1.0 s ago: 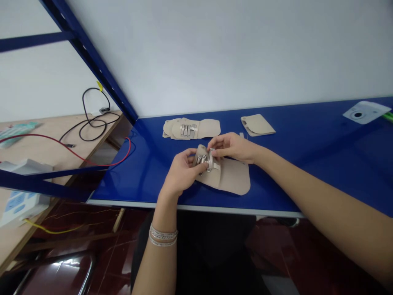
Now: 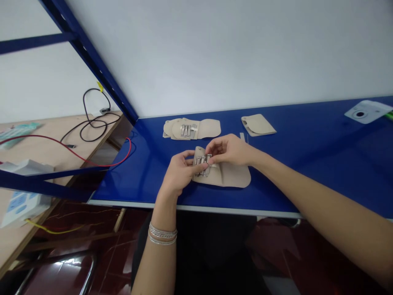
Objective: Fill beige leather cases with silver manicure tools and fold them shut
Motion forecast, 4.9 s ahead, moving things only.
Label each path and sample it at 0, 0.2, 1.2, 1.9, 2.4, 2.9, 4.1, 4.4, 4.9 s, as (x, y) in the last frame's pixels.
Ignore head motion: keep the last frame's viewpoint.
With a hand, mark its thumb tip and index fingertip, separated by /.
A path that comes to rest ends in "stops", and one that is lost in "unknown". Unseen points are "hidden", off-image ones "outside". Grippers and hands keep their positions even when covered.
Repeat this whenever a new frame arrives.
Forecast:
beige leather manicure case: (222, 173) (221, 172) (219, 166) (219, 166) (218, 166) stops
silver nail clipper: (208, 165) (207, 163) (206, 165) (206, 165) (205, 165) (205, 164) (201, 159) stops
flat metal nail file: (242, 136) (242, 136) (243, 144) (240, 146) (240, 146) (226, 145) (208, 173) (221, 208) (221, 208)
left hand: (212, 164)/(204, 154) (211, 164)/(203, 154) (211, 162)/(203, 154) (211, 162)/(203, 154) (209, 162)/(202, 155) (209, 162)/(202, 155) (208, 158)/(198, 151) stops
right hand: (209, 165)/(207, 157) (209, 165)/(205, 154) (237, 138)/(241, 136) (236, 139)/(241, 137) (235, 139)/(239, 138) (225, 147)/(227, 147) (206, 155)/(206, 151) (232, 130)/(235, 131) (222, 226)/(223, 206)

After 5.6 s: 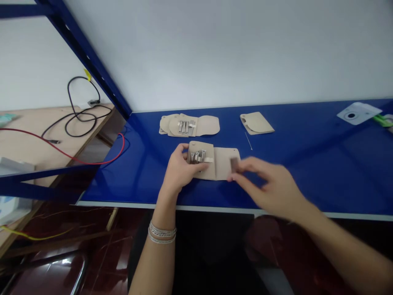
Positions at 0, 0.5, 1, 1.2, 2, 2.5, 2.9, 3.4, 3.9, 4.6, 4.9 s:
flat metal nail file: (234, 166) (221, 128) (213, 141) (214, 147) (208, 154) (205, 156) (208, 159) (208, 165) (209, 165) (207, 164) (208, 161)
thin metal ear pick: (249, 140) hidden hidden hidden hidden (242, 136) (224, 132) (213, 144) (212, 148) (211, 159) (211, 163)
left hand: (210, 165)/(196, 150) (210, 165)/(194, 147) (212, 163)/(196, 146) (216, 170)/(202, 150) (209, 164)/(199, 151) stops
right hand: (234, 176)/(229, 176) (217, 128)/(219, 129) (218, 128)/(220, 131) (212, 134)/(215, 133) (211, 142)/(213, 141) (246, 140)/(246, 140) (228, 137)/(225, 135) (214, 139)/(217, 137) (211, 141)/(215, 131) (208, 153)/(210, 148) (208, 153)/(208, 147)

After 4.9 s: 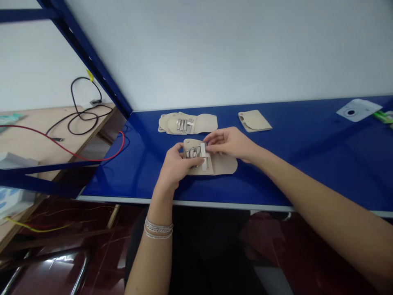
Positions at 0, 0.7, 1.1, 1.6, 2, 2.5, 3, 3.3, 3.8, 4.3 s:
beige leather manicure case: (212, 161) (208, 151) (209, 150) (207, 150) (209, 149) (210, 150) (210, 149) (210, 148) (208, 156) (208, 156)
flat metal nail file: (204, 157) (199, 152) (200, 153) (199, 151) (201, 151) (201, 152) (202, 153) (201, 152) (199, 158) (199, 156)
left hand: (206, 160)/(195, 148) (200, 153)/(189, 143) (203, 156)/(191, 145) (201, 154)/(189, 143) (202, 158)/(191, 143) (205, 159)/(192, 144) (203, 158)/(196, 145) (202, 159)/(196, 144) (194, 157)/(187, 154) (195, 159)/(193, 162)
right hand: (204, 149)/(205, 144) (213, 136)/(212, 134) (215, 132)/(213, 128) (214, 129)/(212, 131) (215, 129)/(213, 131) (214, 131)/(212, 132) (217, 131)/(214, 131) (217, 132)/(215, 132) (214, 145)/(216, 143) (214, 146)/(215, 143)

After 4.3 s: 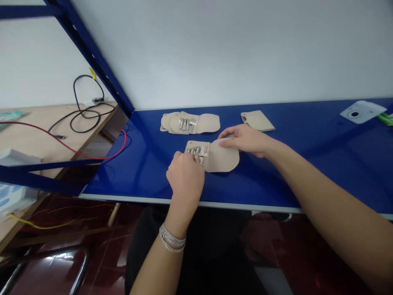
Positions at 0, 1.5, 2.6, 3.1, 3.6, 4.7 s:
beige leather manicure case: (211, 156) (211, 155) (202, 155) (208, 160) (208, 165) (208, 149)
silver nail clipper: (198, 152) (197, 152) hidden hidden hidden (205, 157)
bunch of silver nail clippers: (192, 151) (190, 154) hidden hidden hidden (197, 156)
left hand: (198, 159)/(195, 161) (199, 159)/(191, 147) (191, 147)/(189, 146) (200, 147)/(198, 151) (202, 152)/(200, 144) (193, 131)/(209, 143)
right hand: (217, 146)/(218, 143) (219, 145)/(219, 143) (202, 151)/(203, 138) (205, 159)/(205, 148) (205, 163)/(207, 153) (218, 126)/(214, 127)

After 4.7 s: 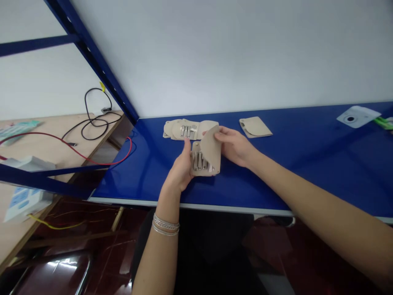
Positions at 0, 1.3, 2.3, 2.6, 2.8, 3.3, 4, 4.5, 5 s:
beige leather manicure case: (207, 154) (226, 172) (220, 169) (214, 165) (212, 163) (212, 166) (208, 170) (207, 170) (212, 181)
silver nail clipper: (204, 162) (213, 176) (206, 167) (202, 163) (199, 162) (201, 162) (194, 168) (192, 167) (199, 166)
flat metal nail file: hidden (219, 176) (212, 167) (210, 174) (209, 172) (209, 169) (236, 147) (229, 141) (229, 141)
bunch of silver nail clippers: (198, 161) (206, 176) (200, 167) (196, 165) (194, 163) (195, 163) (188, 168) (186, 168) (199, 173)
right hand: (216, 133)/(213, 134) (243, 184)/(235, 183) (200, 151)/(201, 150) (205, 145)/(206, 142) (207, 151)/(206, 150) (205, 157)/(205, 158) (239, 140)/(239, 142) (226, 135)/(225, 133) (190, 163)/(199, 167)

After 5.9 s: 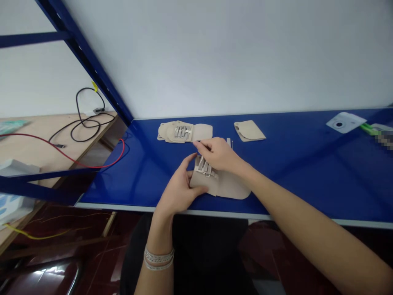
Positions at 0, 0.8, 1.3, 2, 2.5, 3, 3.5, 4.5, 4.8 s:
beige leather manicure case: (219, 184) (200, 187) (187, 172) (194, 160) (191, 159) (186, 159) (186, 161) (187, 162) (191, 160)
silver nail clipper: (209, 168) (201, 156) (195, 149) stops
bunch of silver nail clippers: (203, 165) (195, 155) (189, 150) stops
left hand: (210, 189)/(198, 155) (187, 199)/(189, 170) (178, 174)/(176, 159) (177, 167)/(173, 151) (175, 165)/(172, 158) (174, 165)/(174, 160) (180, 167)/(179, 161) stops
right hand: (194, 143)/(210, 156) (191, 138)/(198, 142) (201, 135)/(201, 143) (206, 151)/(207, 140) (209, 159)/(212, 150) (207, 165)/(210, 157) (204, 165)/(210, 159) (204, 164)/(210, 158) (203, 156)/(207, 149)

